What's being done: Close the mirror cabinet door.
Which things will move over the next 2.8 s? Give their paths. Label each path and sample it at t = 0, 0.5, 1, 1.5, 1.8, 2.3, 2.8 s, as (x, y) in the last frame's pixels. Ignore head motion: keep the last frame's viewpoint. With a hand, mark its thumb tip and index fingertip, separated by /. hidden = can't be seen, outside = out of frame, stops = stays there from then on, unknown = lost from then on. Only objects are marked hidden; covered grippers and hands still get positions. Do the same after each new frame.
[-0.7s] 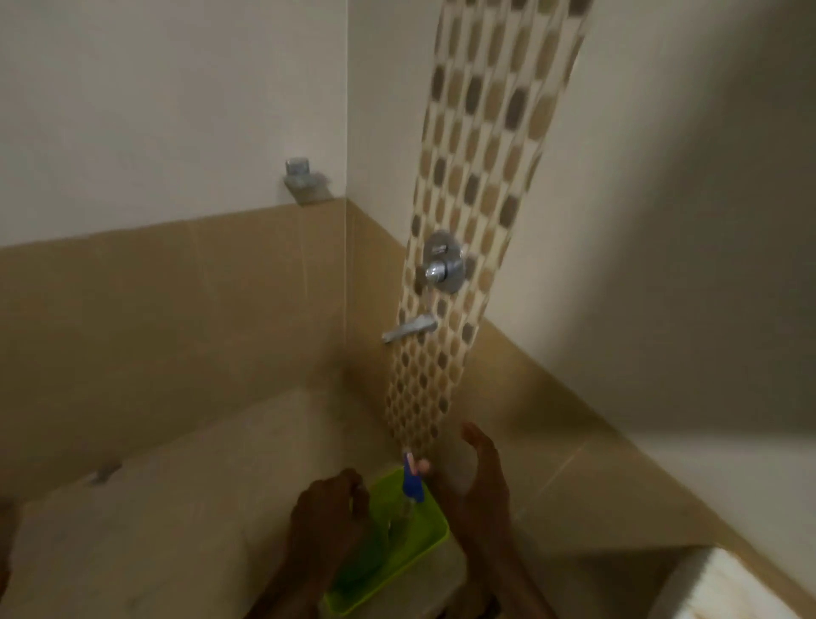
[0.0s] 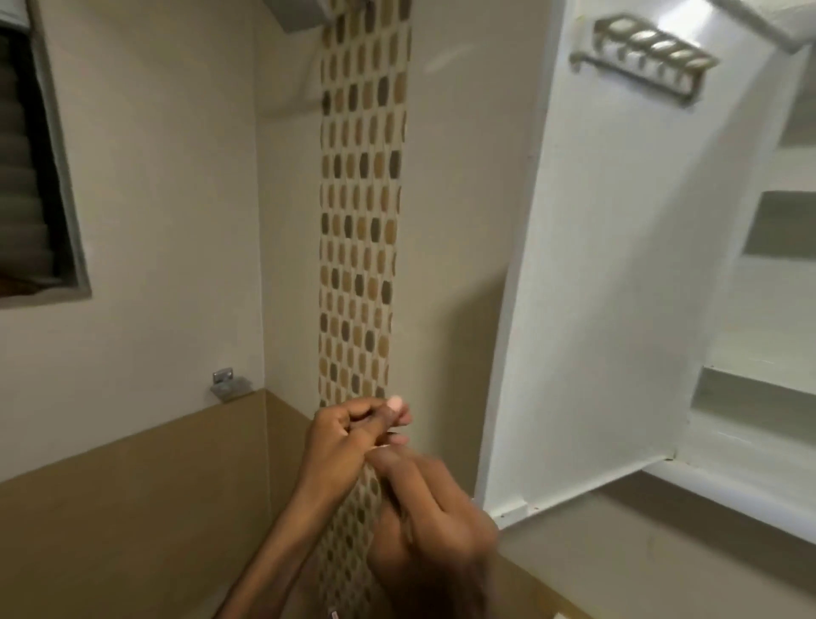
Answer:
white mirrored cabinet door: (625, 262) (640, 239) outside outside outside outside outside
left hand: (401, 402)/(406, 411) (479, 465)/(479, 503) unknown
right hand: (391, 470)/(367, 452) (486, 453)/(509, 431) unknown

